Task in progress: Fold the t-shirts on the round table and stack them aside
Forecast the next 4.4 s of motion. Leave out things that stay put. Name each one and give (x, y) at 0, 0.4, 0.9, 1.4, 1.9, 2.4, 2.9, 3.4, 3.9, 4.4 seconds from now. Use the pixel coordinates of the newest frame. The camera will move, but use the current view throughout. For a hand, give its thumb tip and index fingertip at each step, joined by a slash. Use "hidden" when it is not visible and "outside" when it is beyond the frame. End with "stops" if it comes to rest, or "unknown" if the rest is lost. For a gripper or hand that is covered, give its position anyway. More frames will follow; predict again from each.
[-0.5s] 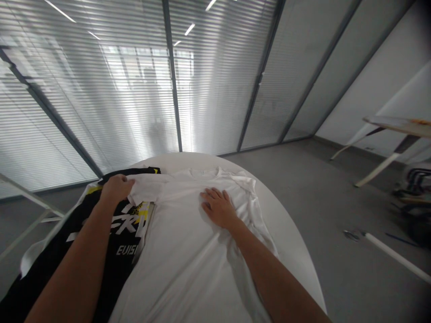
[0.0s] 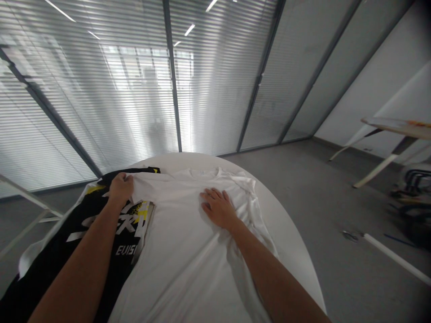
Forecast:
white t-shirt: (192, 240) (192, 240) (194, 241) (195, 241) (196, 240) (195, 239) (200, 240) (203, 241) stops
right hand: (204, 204)/(201, 194) (204, 204)/(201, 194) (204, 204)/(201, 195) (204, 205)/(201, 194) (203, 205)/(200, 195) (209, 200)/(207, 191) (225, 189)/(224, 182) (242, 186)/(247, 176) (248, 180)/(248, 180) (260, 187)/(261, 179)

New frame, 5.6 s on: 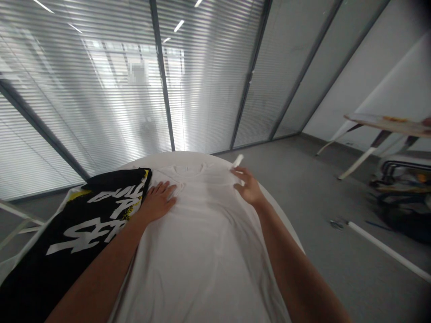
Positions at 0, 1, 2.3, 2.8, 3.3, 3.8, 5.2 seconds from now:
left hand: (174, 198)/(175, 186) (174, 197)/(175, 186) (179, 201)/(181, 187) (181, 201)/(182, 186) (177, 186)/(179, 180) (184, 192)/(185, 183) (191, 165)/(192, 165)
right hand: (235, 182)/(232, 174) (216, 193)/(214, 183) (235, 188)/(233, 176) (231, 188)/(228, 184) (228, 189)/(224, 185) (226, 182)/(221, 176) (221, 200)/(220, 202)

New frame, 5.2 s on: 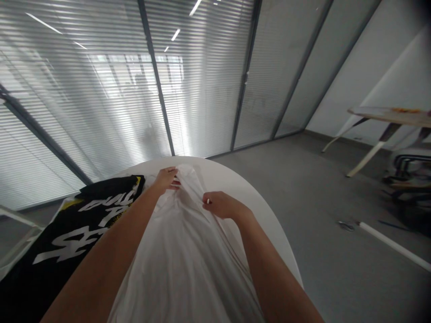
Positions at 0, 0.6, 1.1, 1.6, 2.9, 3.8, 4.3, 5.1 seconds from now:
white t-shirt: (185, 247) (163, 252) (164, 246) (175, 247) (174, 245) (180, 270) (182, 286) (177, 297)
left hand: (179, 171)/(180, 170) (145, 169)/(147, 169) (154, 193)/(156, 189) (164, 198)/(164, 187) (152, 241)/(158, 223) outside/(167, 287) outside/(160, 297) (140, 296)/(147, 290)
right hand: (206, 205)/(205, 207) (152, 242)/(145, 234) (176, 217)/(172, 204) (187, 209)/(184, 198) (183, 245)/(182, 224) (219, 276)/(216, 247) (230, 298)/(221, 258) (206, 298)/(200, 283)

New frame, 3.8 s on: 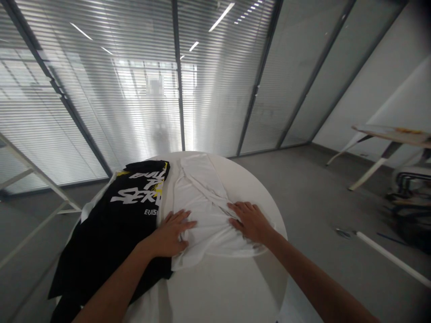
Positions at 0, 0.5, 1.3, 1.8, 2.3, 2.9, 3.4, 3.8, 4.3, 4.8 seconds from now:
white t-shirt: (205, 215) (208, 223) (206, 224) (202, 219) (201, 229) (198, 233) (197, 232) (200, 237) (195, 238) (195, 233)
left hand: (185, 245)/(197, 224) (182, 259)/(194, 227) (183, 222)/(185, 222) (186, 229)/(197, 223) (179, 218)/(184, 218) (178, 219)/(180, 221) (177, 220)/(183, 215) (179, 220)/(184, 217) (177, 216)/(181, 218) (175, 215)/(181, 215)
right hand: (231, 221)/(229, 207) (238, 232)/(232, 212) (225, 222)/(220, 219) (195, 242)/(186, 236) (213, 276)/(205, 258) (206, 243)/(198, 229) (214, 244)/(208, 226) (218, 254)/(213, 233) (202, 219)/(200, 207) (203, 221)/(200, 209)

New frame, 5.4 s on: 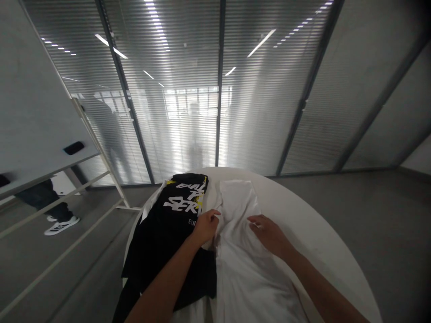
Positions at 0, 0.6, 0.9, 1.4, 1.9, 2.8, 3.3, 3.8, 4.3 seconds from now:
white t-shirt: (239, 249) (238, 236) (239, 240) (242, 248) (243, 251) (243, 251) (241, 247) (236, 238) (236, 228)
left hand: (215, 219)/(221, 216) (225, 214)/(226, 207) (221, 207)/(225, 204) (216, 207)/(217, 205) (223, 210)/(223, 205) (219, 214)/(219, 214) (222, 196)/(220, 197) (225, 181)/(223, 182) (224, 174)/(221, 171)

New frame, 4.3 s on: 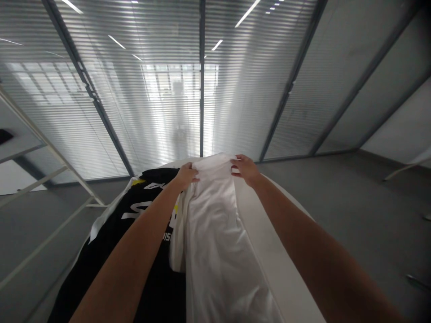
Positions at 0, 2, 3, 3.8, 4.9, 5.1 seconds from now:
white t-shirt: (215, 238) (216, 253) stops
right hand: (229, 162)/(232, 161) (225, 191)/(226, 187) (219, 188)/(219, 179) (223, 192)/(224, 190) (228, 178)/(230, 177) (230, 176)/(232, 177)

